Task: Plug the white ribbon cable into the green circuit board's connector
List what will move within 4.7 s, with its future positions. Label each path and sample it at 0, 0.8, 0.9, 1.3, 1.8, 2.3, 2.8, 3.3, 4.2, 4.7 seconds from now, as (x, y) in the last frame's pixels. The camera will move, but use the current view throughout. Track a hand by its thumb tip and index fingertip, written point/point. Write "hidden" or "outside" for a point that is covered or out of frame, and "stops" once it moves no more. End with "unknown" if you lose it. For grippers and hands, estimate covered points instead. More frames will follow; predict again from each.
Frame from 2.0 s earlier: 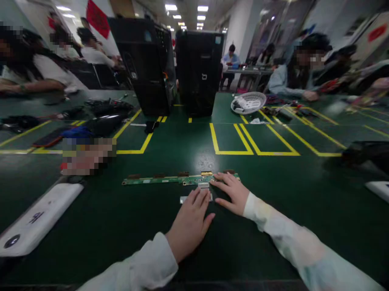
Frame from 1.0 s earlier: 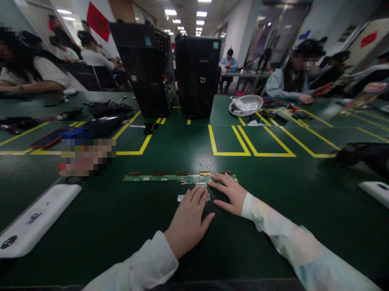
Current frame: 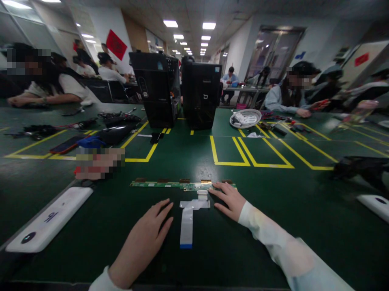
left hand: (170, 217)/(172, 203) (150, 219)/(149, 203) (151, 220)/(149, 203) (147, 222)/(147, 205) (145, 225)/(145, 208) (149, 224)/(153, 204) (212, 231)/(211, 209) (207, 229)/(211, 206) (207, 221)/(211, 202) (162, 219)/(164, 204)
right hand: (215, 204)/(209, 191) (209, 214)/(201, 199) (209, 217)/(201, 200) (211, 218)/(201, 201) (211, 221)/(202, 199) (213, 219)/(202, 200) (219, 209)/(211, 191) (218, 211)/(211, 192) (219, 212)/(211, 192) (217, 206)/(210, 192)

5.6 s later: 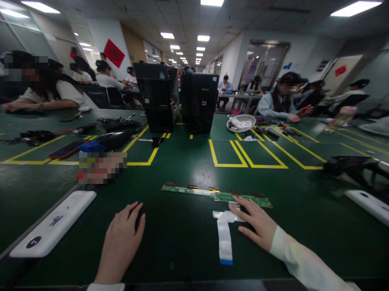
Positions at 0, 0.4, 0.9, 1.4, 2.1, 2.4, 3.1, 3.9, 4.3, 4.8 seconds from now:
long green circuit board: (216, 195) (274, 198) (289, 193) (302, 188) (310, 182) stops
white ribbon cable: (223, 226) (274, 224) (279, 205) (282, 191) (289, 181) (290, 185) (260, 184) (161, 227) stops
right hand: (238, 227)/(229, 208) (293, 234)/(284, 214) unknown

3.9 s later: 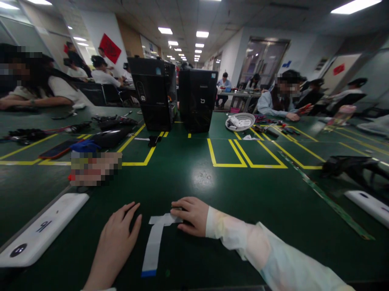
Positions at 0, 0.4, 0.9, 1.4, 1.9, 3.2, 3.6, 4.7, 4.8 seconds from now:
long green circuit board: (312, 184) (312, 184) (312, 184) (314, 183) (313, 184) (252, 187) (203, 185) (186, 185) (186, 186)
right hand: (177, 228)/(170, 212) (200, 201)/(195, 185) (289, 178)/(300, 176) (288, 178)/(297, 178) (290, 178)/(300, 179) (257, 202)/(250, 191) (207, 205)/(203, 190) (213, 200)/(208, 187) (213, 201)/(208, 188)

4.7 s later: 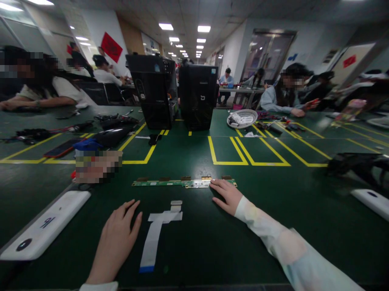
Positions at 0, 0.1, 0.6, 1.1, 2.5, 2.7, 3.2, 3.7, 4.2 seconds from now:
white ribbon cable: (156, 227) (156, 227) (169, 216) (182, 217) (197, 206) (197, 207) (196, 207) (192, 214) (191, 211)
left hand: (141, 214)/(138, 202) (141, 214)/(137, 201) (166, 226)/(175, 211) (195, 235)/(199, 211) (210, 215)/(211, 199) (209, 214)/(210, 198) (210, 213)/(210, 197) (205, 211)/(210, 197) (143, 232)/(149, 213)

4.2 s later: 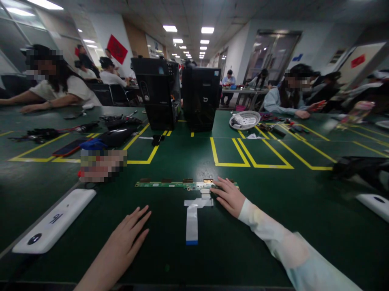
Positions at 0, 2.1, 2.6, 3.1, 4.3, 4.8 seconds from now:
long green circuit board: (187, 185) hidden (316, 185) stops
white ribbon cable: (193, 212) hidden (298, 185) hidden (161, 230) (161, 230)
left hand: (146, 231)/(151, 212) (149, 219)/(150, 203) (150, 218)/(150, 204) unknown

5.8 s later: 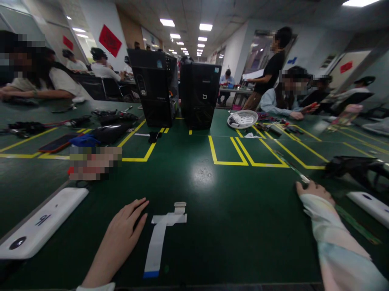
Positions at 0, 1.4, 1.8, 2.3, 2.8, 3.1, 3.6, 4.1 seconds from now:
long green circuit board: (314, 187) (213, 178) (186, 183) (184, 183) stops
white ribbon cable: (160, 230) (160, 230) (160, 230) (160, 230) (160, 230) (160, 230) (171, 224) (189, 211)
left hand: (146, 216)/(147, 202) (147, 216)/(148, 201) (147, 217)/(147, 202) (147, 216)/(148, 202) (147, 217)/(147, 202) (154, 222)/(159, 205) (184, 229)/(192, 211) (204, 216)/(207, 201)
right hand: (296, 181)/(308, 182) (215, 189)/(216, 179) (185, 195)/(190, 181) (199, 194)/(197, 178) (214, 196)/(209, 187) (212, 199)/(207, 187) stops

